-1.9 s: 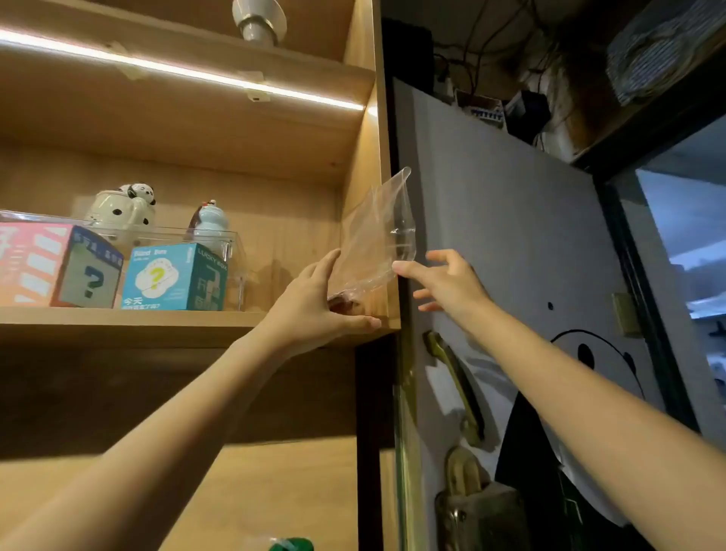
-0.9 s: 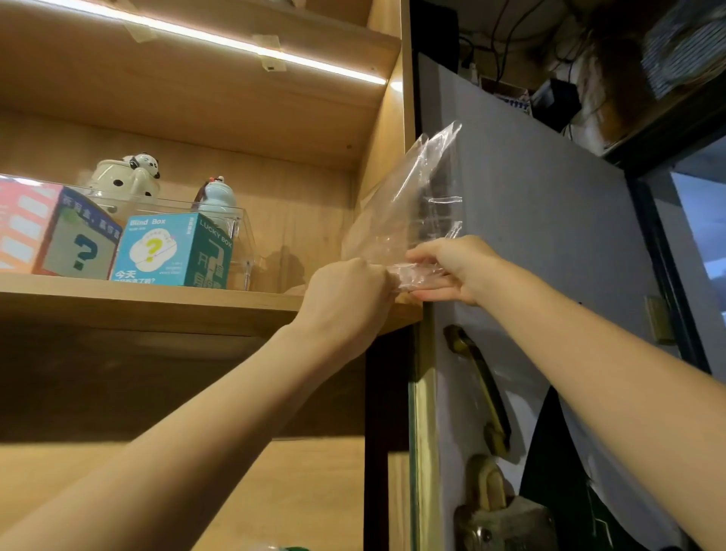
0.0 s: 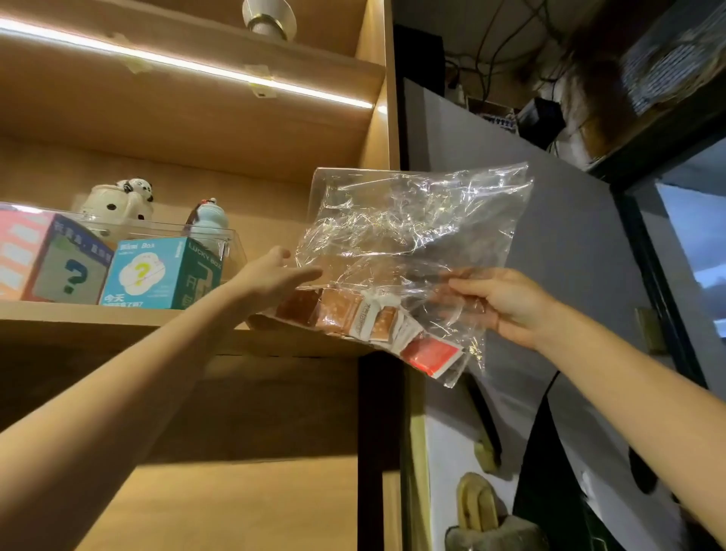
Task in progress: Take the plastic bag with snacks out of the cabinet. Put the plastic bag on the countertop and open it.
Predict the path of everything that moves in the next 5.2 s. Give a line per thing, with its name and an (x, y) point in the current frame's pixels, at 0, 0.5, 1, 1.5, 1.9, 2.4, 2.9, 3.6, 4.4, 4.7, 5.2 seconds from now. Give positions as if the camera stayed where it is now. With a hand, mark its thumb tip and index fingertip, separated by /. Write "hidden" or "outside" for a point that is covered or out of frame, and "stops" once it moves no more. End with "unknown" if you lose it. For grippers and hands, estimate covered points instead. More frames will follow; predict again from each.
clear plastic bag: (374, 267) (378, 299) (408, 283) (420, 284) (395, 266) (338, 487) hidden hidden hidden hidden hidden
clear plastic bag with red packets: (420, 267) (428, 282) (464, 299) (457, 306) (425, 284) (396, 481) hidden hidden hidden hidden hidden
bunch of orange cookie packets: (340, 312) (368, 355) (397, 337) (402, 340) (381, 343) outside hidden hidden hidden hidden hidden
left hand: (325, 270)/(298, 254) (357, 290)/(313, 252) (398, 274)/(377, 247) (387, 256)/(351, 205) (339, 250)/(331, 237) (205, 465)/(218, 425) unknown
right hand: (448, 287)/(441, 279) (455, 301)/(453, 295) (478, 332)/(470, 334) (495, 311)/(487, 311) (482, 275)/(465, 278) (487, 458)/(442, 453) unknown

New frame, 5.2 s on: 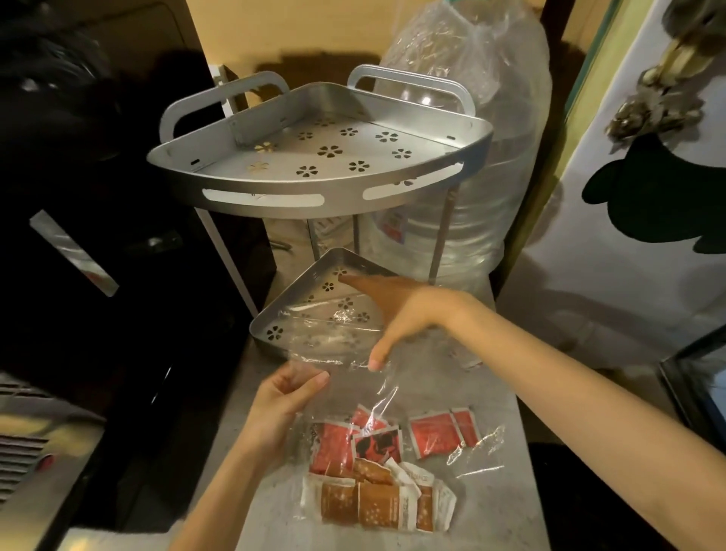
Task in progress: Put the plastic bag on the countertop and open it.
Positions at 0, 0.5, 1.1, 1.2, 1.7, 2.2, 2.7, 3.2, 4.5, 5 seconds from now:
clear plastic bag: (372, 426) (379, 429) (327, 427) (312, 428) (378, 469) (392, 480) (388, 483) (391, 476) (387, 470) (383, 484)
clear plastic bag with red packets: (391, 392) (403, 409) (343, 442) (322, 442) (384, 490) (410, 491) (405, 498) (401, 493) (411, 493) (411, 493)
bunch of orange cookie packets: (380, 500) (382, 495) (309, 430) (305, 427) (293, 416) (298, 426) stops
left hand: (329, 380)/(327, 381) (339, 398)/(331, 367) (281, 404)/(258, 358) (258, 409)/(252, 358) (351, 426)/(331, 379) (365, 429)/(346, 381) (367, 436)/(353, 382) (367, 436)/(352, 382) (426, 489)/(416, 422) (397, 440)/(398, 388)
right hand: (367, 368)/(336, 274) (378, 362)/(371, 345) (300, 366)/(300, 362) (279, 369)/(274, 361) (405, 417)/(423, 414) (468, 412)/(458, 430) (474, 428)/(454, 425) (470, 457)/(464, 460) (517, 473)/(509, 488) (425, 391)/(424, 352)

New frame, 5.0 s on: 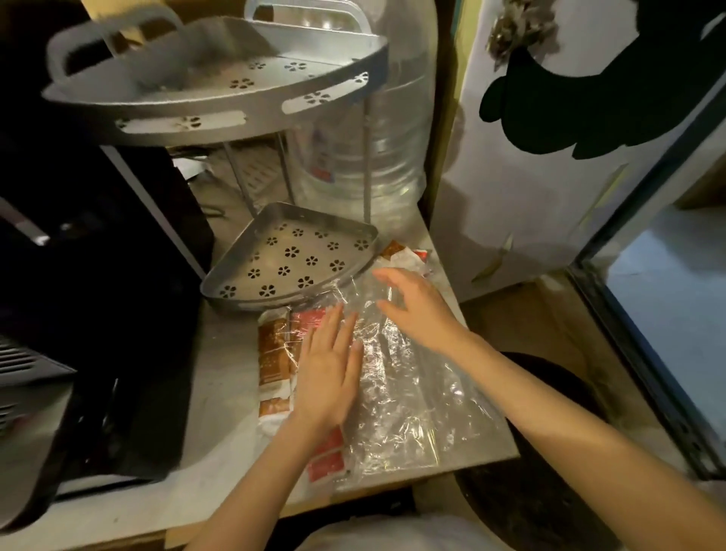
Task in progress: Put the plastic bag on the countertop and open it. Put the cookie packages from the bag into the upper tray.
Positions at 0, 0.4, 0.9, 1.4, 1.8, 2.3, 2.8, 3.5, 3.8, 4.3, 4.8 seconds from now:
clear plastic bag: (357, 381) (359, 381) (356, 384) (361, 379) (372, 369) (390, 375) (396, 373) (371, 380) (393, 372) (380, 373) (368, 367)
bunch of orange cookie packets: (276, 369) (276, 369) (276, 369) (276, 369) (276, 369) (276, 369) (276, 369) (276, 369) (276, 364) (279, 368) (278, 349)
left hand: (361, 337)/(355, 301) (333, 328)/(320, 291) (334, 331)/(324, 297) (334, 335)/(325, 299) (337, 337)/(325, 299) (336, 331)/(325, 300) (444, 393)/(435, 338) (396, 387)/(389, 347) (306, 402)/(278, 361) (291, 406)/(247, 378) (280, 404)/(259, 363)
right hand: (379, 299)/(371, 268) (339, 288)/(343, 260) (344, 292)/(345, 291) (413, 279)/(411, 279) (456, 277)/(455, 276) (474, 273)/(475, 270) (529, 267)/(486, 283) (385, 296)/(369, 253) (316, 325)/(305, 289) (279, 343)/(291, 302) (288, 332)/(288, 307)

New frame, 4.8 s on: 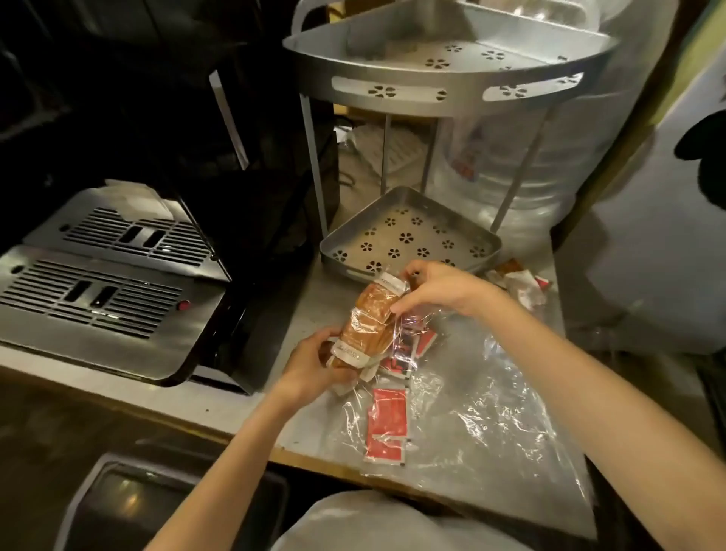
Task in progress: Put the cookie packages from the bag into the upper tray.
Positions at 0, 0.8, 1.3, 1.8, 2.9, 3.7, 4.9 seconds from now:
clear plastic bag: (454, 375) (494, 349) (566, 68) hidden outside outside outside
bunch of orange cookie packets: (370, 324) (458, 278) outside hidden outside outside (479, 7)
left hand: (360, 374)/(351, 330) (407, 310)/(427, 296) outside unknown
right hand: (389, 312)/(392, 289) (484, 275)/(475, 260) outside unknown

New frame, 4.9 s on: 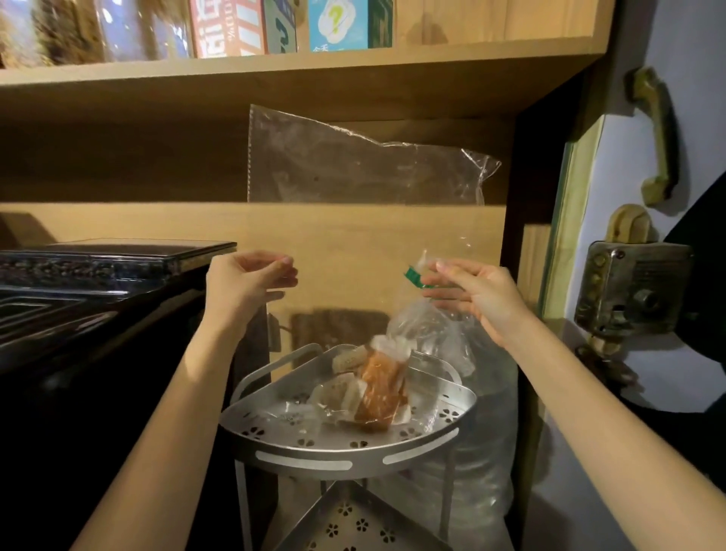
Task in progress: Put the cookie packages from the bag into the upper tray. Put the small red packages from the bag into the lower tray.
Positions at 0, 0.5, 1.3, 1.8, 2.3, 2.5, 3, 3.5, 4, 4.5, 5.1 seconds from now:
clear plastic bag: (363, 273) (363, 234) (371, 201) (420, 329) (438, 405) (446, 537) outside outside outside outside outside
bunch of orange cookie packets: (372, 386) (362, 427) stops
left hand: (291, 254)/(293, 258) (285, 197)/(289, 199) (276, 196)/(285, 205) (300, 246)/(294, 244) (300, 273)/(337, 260) (358, 372)/(374, 351) outside outside outside outside outside
right hand: (435, 267)/(425, 269) (446, 205)/(438, 209) (494, 212)/(478, 200) (535, 228)/(532, 215) (531, 282)/(526, 253) (512, 305)/(505, 265) (442, 474)/(410, 438) outside outside outside outside

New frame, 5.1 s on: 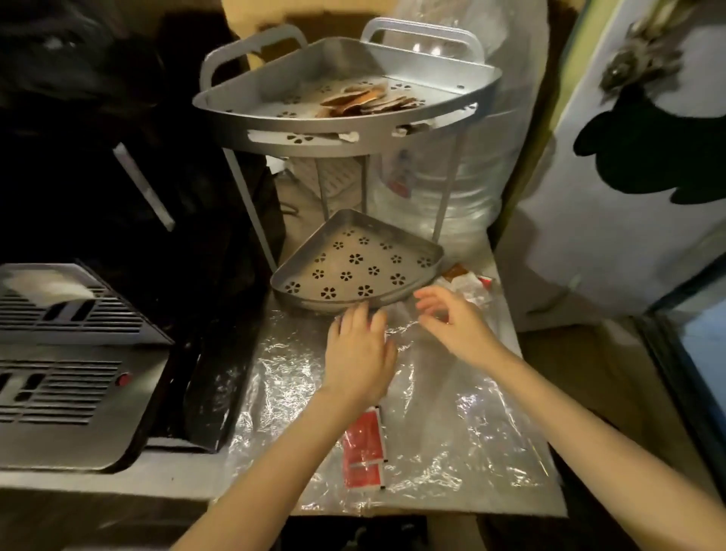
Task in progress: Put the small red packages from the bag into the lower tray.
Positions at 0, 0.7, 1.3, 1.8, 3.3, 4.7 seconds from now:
clear plastic bag with red packets: (431, 409) (435, 410) (480, 384) (454, 349) (421, 413) (425, 410)
left hand: (392, 333)/(382, 314) (482, 389)/(459, 343) (477, 334)/(459, 287) (431, 293)/(403, 238) (442, 347)/(426, 311) (499, 431)/(483, 394)
right hand: (418, 317)/(411, 296) (474, 366)/(478, 367) (478, 313)/(477, 294) (426, 273)/(430, 256) (443, 303)/(438, 287) (523, 319)/(533, 305)

